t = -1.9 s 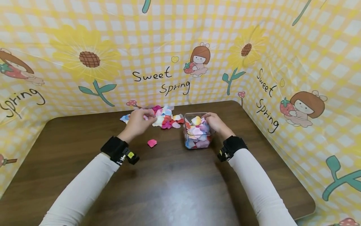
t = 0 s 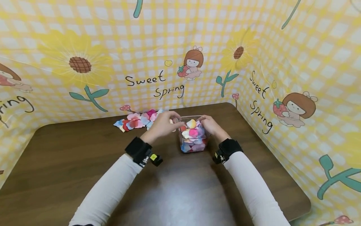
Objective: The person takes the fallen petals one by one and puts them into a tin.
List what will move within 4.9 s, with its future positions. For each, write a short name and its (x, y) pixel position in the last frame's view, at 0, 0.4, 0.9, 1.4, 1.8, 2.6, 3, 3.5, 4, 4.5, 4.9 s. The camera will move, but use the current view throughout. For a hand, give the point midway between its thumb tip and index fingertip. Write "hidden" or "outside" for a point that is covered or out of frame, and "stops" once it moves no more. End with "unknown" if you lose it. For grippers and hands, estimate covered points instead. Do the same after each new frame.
orange-red petal: hidden (128, 125) (128, 125) (127, 132) (186, 127) stops
blue petal: hidden hidden hidden hidden hidden hidden (125, 125) (153, 109) (183, 128) stops
left hand: (174, 121) (125, 124) (122, 122) (120, 131) (137, 118) (136, 114) (124, 127) (145, 111) (166, 120) (130, 129) (132, 127)

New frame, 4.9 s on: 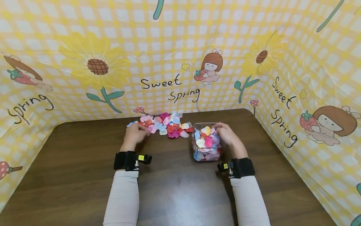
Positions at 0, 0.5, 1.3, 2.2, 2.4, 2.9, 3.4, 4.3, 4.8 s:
lilac-pink petal: (152, 129) (201, 135) (200, 144) stops
light pink petal: hidden (153, 129) (152, 129) (204, 137) stops
pale blue petal: hidden hidden hidden (157, 133) (157, 133) (157, 133) (175, 121) hidden hidden
left hand: (145, 130) (192, 133) (144, 130) (191, 133) (176, 125) (150, 133) (166, 122) (145, 124) (148, 122)

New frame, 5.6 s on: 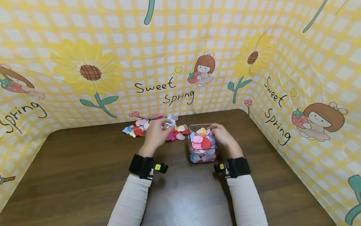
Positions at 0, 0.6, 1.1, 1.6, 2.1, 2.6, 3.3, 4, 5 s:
red petal: (167, 132) (167, 132) (173, 132) (184, 122) (200, 142) (200, 142) hidden hidden hidden
magenta petal: (170, 138) (170, 138) (170, 138) (170, 138) (170, 138) (172, 138) (202, 138) (203, 142) (203, 142)
magenta petal: hidden hidden hidden hidden hidden hidden hidden (174, 136) (192, 128)
left hand: (169, 126) (162, 134) (163, 133) (175, 125) (175, 128) (162, 138) (191, 133) (168, 136) (185, 130)

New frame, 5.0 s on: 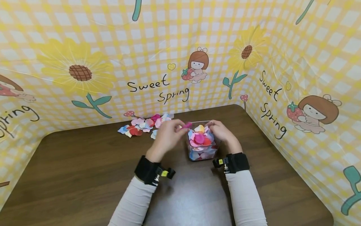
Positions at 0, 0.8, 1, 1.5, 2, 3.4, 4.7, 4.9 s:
magenta petal: (188, 126) (198, 137) stops
red petal: hidden (169, 142) (171, 143) (169, 143) (201, 136) (203, 142) stops
left hand: (180, 128) (162, 138) (161, 142) (161, 141) (191, 133) (167, 140) (149, 130) (148, 131)

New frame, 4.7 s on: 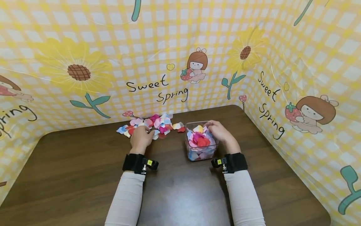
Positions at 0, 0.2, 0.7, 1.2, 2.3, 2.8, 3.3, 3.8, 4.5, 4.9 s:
pale blue petal: (156, 132) (156, 132) (156, 132) (154, 132) (192, 131) (192, 131) (192, 131) hidden hidden hidden
white petal: hidden hidden (150, 136) (150, 136) (150, 136) (150, 135) (157, 123) (203, 139) stops
left hand: (147, 130) (147, 132) (144, 125) (147, 132) (180, 127) (144, 132) (153, 126) (193, 133) (152, 133) unknown

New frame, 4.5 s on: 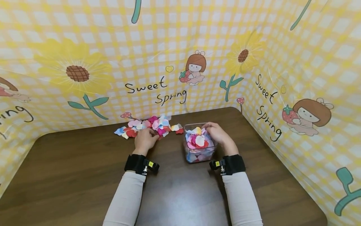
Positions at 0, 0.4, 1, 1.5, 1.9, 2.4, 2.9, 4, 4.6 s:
magenta petal: (161, 132) (161, 132) (161, 132) (161, 132) (157, 124) (201, 132) stops
blue and white petal: hidden hidden hidden hidden hidden hidden (164, 132) (164, 132) (187, 120)

